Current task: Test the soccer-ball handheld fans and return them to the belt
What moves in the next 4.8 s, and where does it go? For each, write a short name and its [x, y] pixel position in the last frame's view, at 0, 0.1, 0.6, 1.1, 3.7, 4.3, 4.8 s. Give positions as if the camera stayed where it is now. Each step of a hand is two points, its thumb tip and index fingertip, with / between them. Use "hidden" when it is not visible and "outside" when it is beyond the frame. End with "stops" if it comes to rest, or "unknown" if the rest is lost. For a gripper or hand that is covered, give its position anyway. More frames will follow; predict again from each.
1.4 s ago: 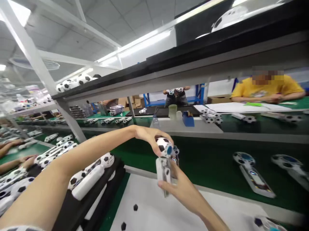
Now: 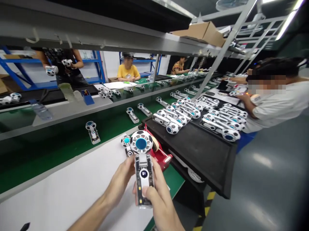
soccer-ball handheld fan: [143, 167] [138, 167] [48, 159] outside [78, 136] [69, 132] [69, 132]
soccer-ball handheld fan: [128, 146] [128, 146] [128, 146] [128, 146] [128, 146] [123, 161] [108, 193]
small piece of masking tape: hidden hidden [164, 152] [165, 150] [171, 166] [138, 159] [105, 171]
left hand: [137, 157]/[146, 158] [137, 163]/[141, 156] [104, 178]/[106, 155] [89, 175]/[95, 151] [76, 135]/[71, 136] [128, 153]/[128, 143] [115, 179]/[116, 165]
right hand: [143, 185]/[146, 157] [139, 183]/[144, 155] [167, 153]/[166, 155] [167, 153]/[168, 154] [174, 169]/[179, 173] [140, 161]/[141, 162] [113, 170]/[111, 170]

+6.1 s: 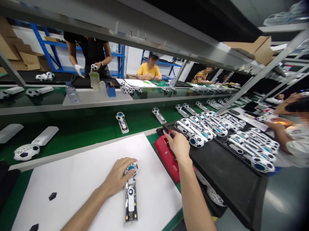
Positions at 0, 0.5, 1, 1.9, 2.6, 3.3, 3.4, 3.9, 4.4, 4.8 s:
soccer-ball handheld fan: [131, 192] [130, 191] [131, 190] [126, 199] [128, 195] stops
red pen: [169, 134] [162, 137] [148, 157] [160, 168] [156, 181] [155, 185] [156, 184] stops
left hand: [134, 169]/[137, 162] [133, 171]/[136, 161] [138, 176]/[136, 163] [139, 192]/[136, 172] [135, 178]/[135, 169] stops
right hand: [168, 135]/[169, 135] [159, 138]/[159, 133] [147, 149]/[145, 147] [138, 161]/[143, 161] [132, 173]/[141, 176] [131, 173]/[140, 179] [131, 173]/[140, 178] stops

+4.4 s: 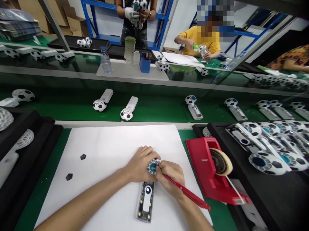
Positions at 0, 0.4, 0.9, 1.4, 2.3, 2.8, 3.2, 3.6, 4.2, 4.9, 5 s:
soccer-ball handheld fan: [148, 190] [148, 190] [149, 190] [148, 190] [150, 159] stops
soccer-ball handheld fan: [129, 109] [129, 109] [129, 109] [129, 109] [157, 109] [184, 94] [182, 96] [180, 98] hidden hidden hidden
soccer-ball handheld fan: [103, 101] [103, 101] [103, 101] [103, 101] [103, 101] [140, 97] [131, 121] [138, 116] hidden hidden hidden
red pen: [185, 191] [185, 191] [199, 189] [230, 135] [222, 141] stops
left hand: [157, 175]/[159, 163] [157, 176]/[159, 163] [156, 175]/[158, 162] [157, 173]/[159, 162] [146, 136]/[147, 131] [140, 103]/[136, 96] [135, 114]/[129, 108] [137, 118]/[132, 118] [103, 108]/[115, 91] [108, 115]/[110, 95] [109, 114]/[113, 98]
right hand: [158, 167]/[169, 180] [158, 167]/[169, 180] [167, 165]/[175, 178] [268, 146]/[260, 132] [148, 113]/[152, 109] [170, 92]/[174, 91] [169, 101]/[171, 101] [171, 98]/[168, 100] [177, 93]/[166, 85] [140, 116]/[137, 97] [141, 114]/[139, 94]

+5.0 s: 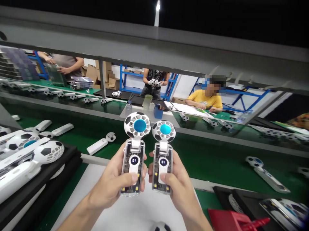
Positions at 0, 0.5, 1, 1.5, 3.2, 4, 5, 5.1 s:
soccer-ball handheld fan: [163, 157] [169, 156] [171, 157] [169, 156] [183, 157] [209, 163] stops
soccer-ball handheld fan: hidden [140, 153] [137, 155] [134, 154] [146, 147] [158, 170] stops
soccer-ball handheld fan: [101, 143] [101, 143] [101, 143] [101, 143] [101, 143] [161, 159] [192, 168] [198, 165]
soccer-ball handheld fan: [57, 132] [57, 132] [57, 132] [57, 132] [57, 132] [94, 143] [115, 165] [123, 163]
left hand: [141, 172]/[141, 155] [139, 179]/[142, 153] [140, 173]/[144, 155] [139, 173]/[143, 153] [125, 142]/[121, 140] [105, 136]/[101, 132] [114, 153]/[111, 154] [117, 149]/[117, 149]
right hand: [160, 172]/[158, 151] [161, 175]/[161, 146] [165, 171]/[159, 150] [170, 166]/[161, 152] [159, 147]/[163, 144] [137, 163]/[135, 151] [167, 151]/[167, 154] [171, 147]/[168, 151]

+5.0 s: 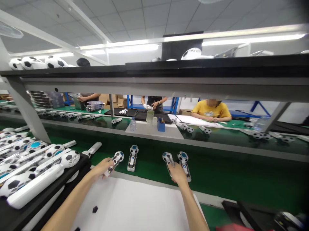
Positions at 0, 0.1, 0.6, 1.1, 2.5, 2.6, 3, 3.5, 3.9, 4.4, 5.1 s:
soccer-ball handheld fan: [170, 166] [168, 160] [145, 141] [133, 143] [138, 150] [139, 150] [182, 179] [188, 167] [160, 161] [180, 161] [180, 161]
soccer-ball handheld fan: [113, 164] [116, 158] [122, 146] [122, 147] [123, 151] [124, 152] [91, 158] [105, 157] [137, 156] [157, 161] [157, 161]
soccer-ball handheld fan: [92, 150] [92, 150] [92, 150] [92, 150] [92, 150] [92, 150] [92, 150] [92, 150] [92, 150] [129, 160] hidden
soccer-ball handheld fan: [67, 145] [67, 145] [67, 145] [67, 145] [67, 145] [67, 145] [67, 145] [67, 145] [67, 145] [67, 145] [98, 156]
left hand: [117, 162]/[115, 164] [118, 157]/[119, 159] [128, 167]/[133, 155] [134, 169]/[132, 152] [131, 166]/[131, 151] [132, 168]/[132, 152] [107, 155]/[103, 155] [124, 150]/[119, 151] [140, 152]/[138, 152] [128, 162]/[125, 159] [109, 151]/[106, 148]
right hand: [166, 162]/[168, 165] [169, 157]/[167, 162] [165, 166]/[160, 154] [151, 166]/[155, 147] [149, 165]/[158, 146] [149, 164]/[156, 147] [174, 167]/[172, 167] [178, 163]/[177, 161] [156, 157]/[158, 154] [152, 161]/[156, 153] [158, 157]/[154, 151]

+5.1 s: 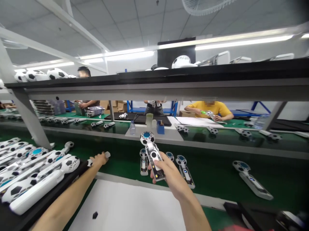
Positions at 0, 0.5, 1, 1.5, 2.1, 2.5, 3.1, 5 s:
soccer-ball handheld fan: [153, 156] [167, 154] [163, 153] [152, 149] [118, 142] [123, 147] [126, 147] hidden
soccer-ball handheld fan: [99, 159] [119, 158] [117, 172] [123, 149] [116, 149] [117, 151] [118, 151] hidden
left hand: [110, 154]/[106, 152] [119, 153]/[117, 150] [116, 177]/[117, 173] [118, 156]/[128, 152] [126, 165]/[124, 150] [129, 168]/[128, 151] [130, 165]/[131, 152] unknown
right hand: [154, 158]/[151, 153] [168, 158]/[163, 152] [169, 161]/[165, 153] [175, 161]/[164, 155] [144, 164]/[147, 150] [142, 164]/[146, 148] [144, 162]/[148, 147] unknown

